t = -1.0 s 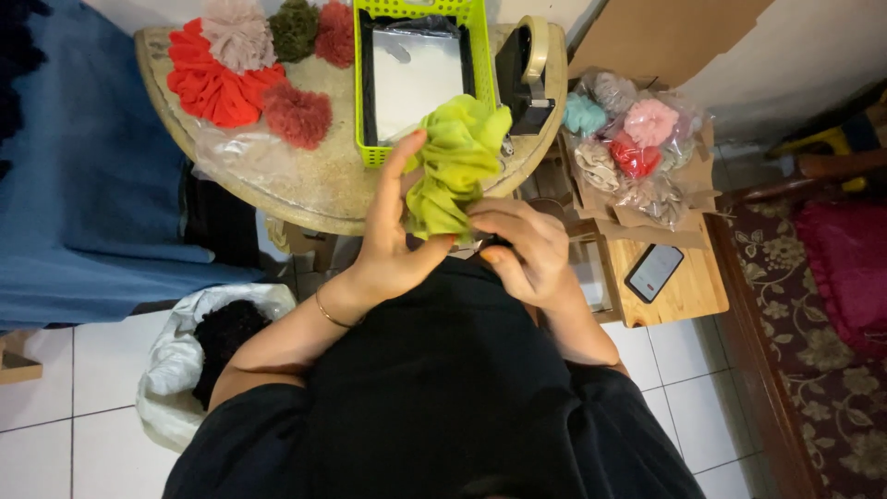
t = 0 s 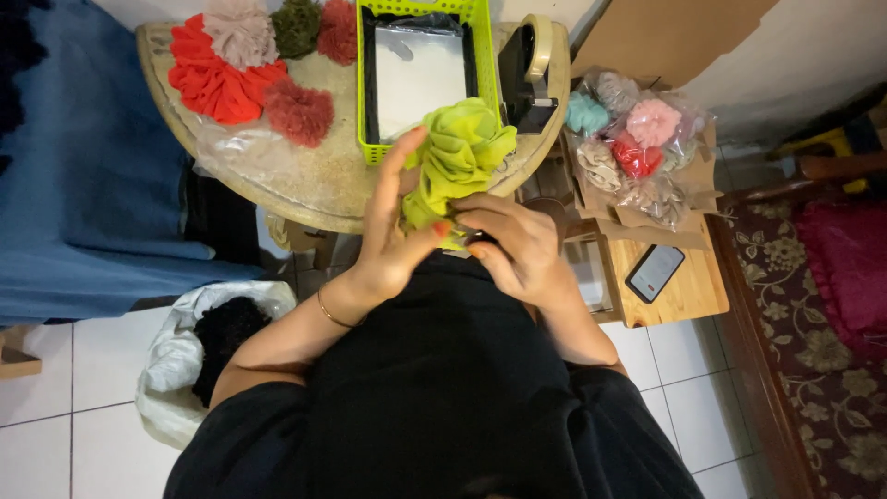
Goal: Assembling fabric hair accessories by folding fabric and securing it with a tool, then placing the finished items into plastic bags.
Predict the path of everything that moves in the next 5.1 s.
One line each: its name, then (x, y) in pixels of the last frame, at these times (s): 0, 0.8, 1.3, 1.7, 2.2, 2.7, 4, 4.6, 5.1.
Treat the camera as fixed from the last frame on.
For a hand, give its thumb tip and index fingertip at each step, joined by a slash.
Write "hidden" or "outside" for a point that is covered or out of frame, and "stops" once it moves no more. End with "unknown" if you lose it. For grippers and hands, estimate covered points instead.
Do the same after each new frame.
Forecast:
small black thread snips: (477, 237) (534, 200) (470, 210) (469, 223) (495, 187) (468, 234) (485, 228) (507, 230) (530, 189)
left hand: (450, 217)/(417, 124) (453, 202)/(439, 148) (451, 203)/(433, 144) (449, 212)/(427, 148) (446, 203)/(438, 176) (440, 193)/(437, 212) (451, 202)/(429, 129) (462, 207)/(451, 156) (442, 195)/(459, 196)
right hand: (471, 245)/(460, 214) (521, 205)/(511, 168) (471, 214)/(464, 190) (472, 230)/(461, 196) (503, 191)/(484, 158) (471, 237)/(446, 216) (476, 233)/(466, 202) (492, 240)/(475, 212) (527, 195)/(514, 165)

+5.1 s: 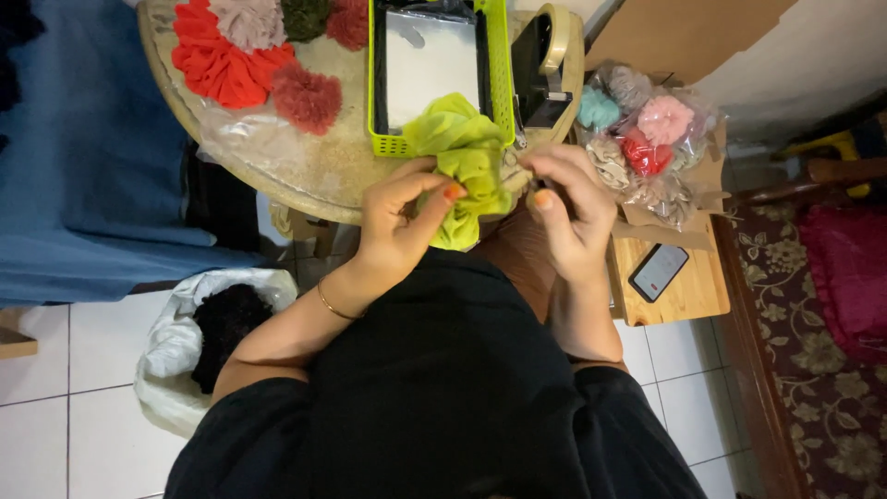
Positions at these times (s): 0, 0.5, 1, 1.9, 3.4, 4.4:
lime green fabric scrunchie: (459, 166) (443, 154) (428, 190) (437, 169) (436, 155) (439, 160)
small black thread snips: (542, 186) (493, 196) (478, 212) (451, 240) (484, 203) hidden
left hand: (450, 189)/(468, 190) (461, 203)/(453, 148) (357, 141)/(415, 113) (416, 209)/(416, 125) (436, 189)/(421, 119) (444, 201)/(428, 125)
right hand: (538, 192)/(525, 160) (503, 192)/(481, 177) (538, 138)/(515, 116) (455, 244)/(423, 213) (488, 204)/(461, 184) (479, 201)/(464, 187)

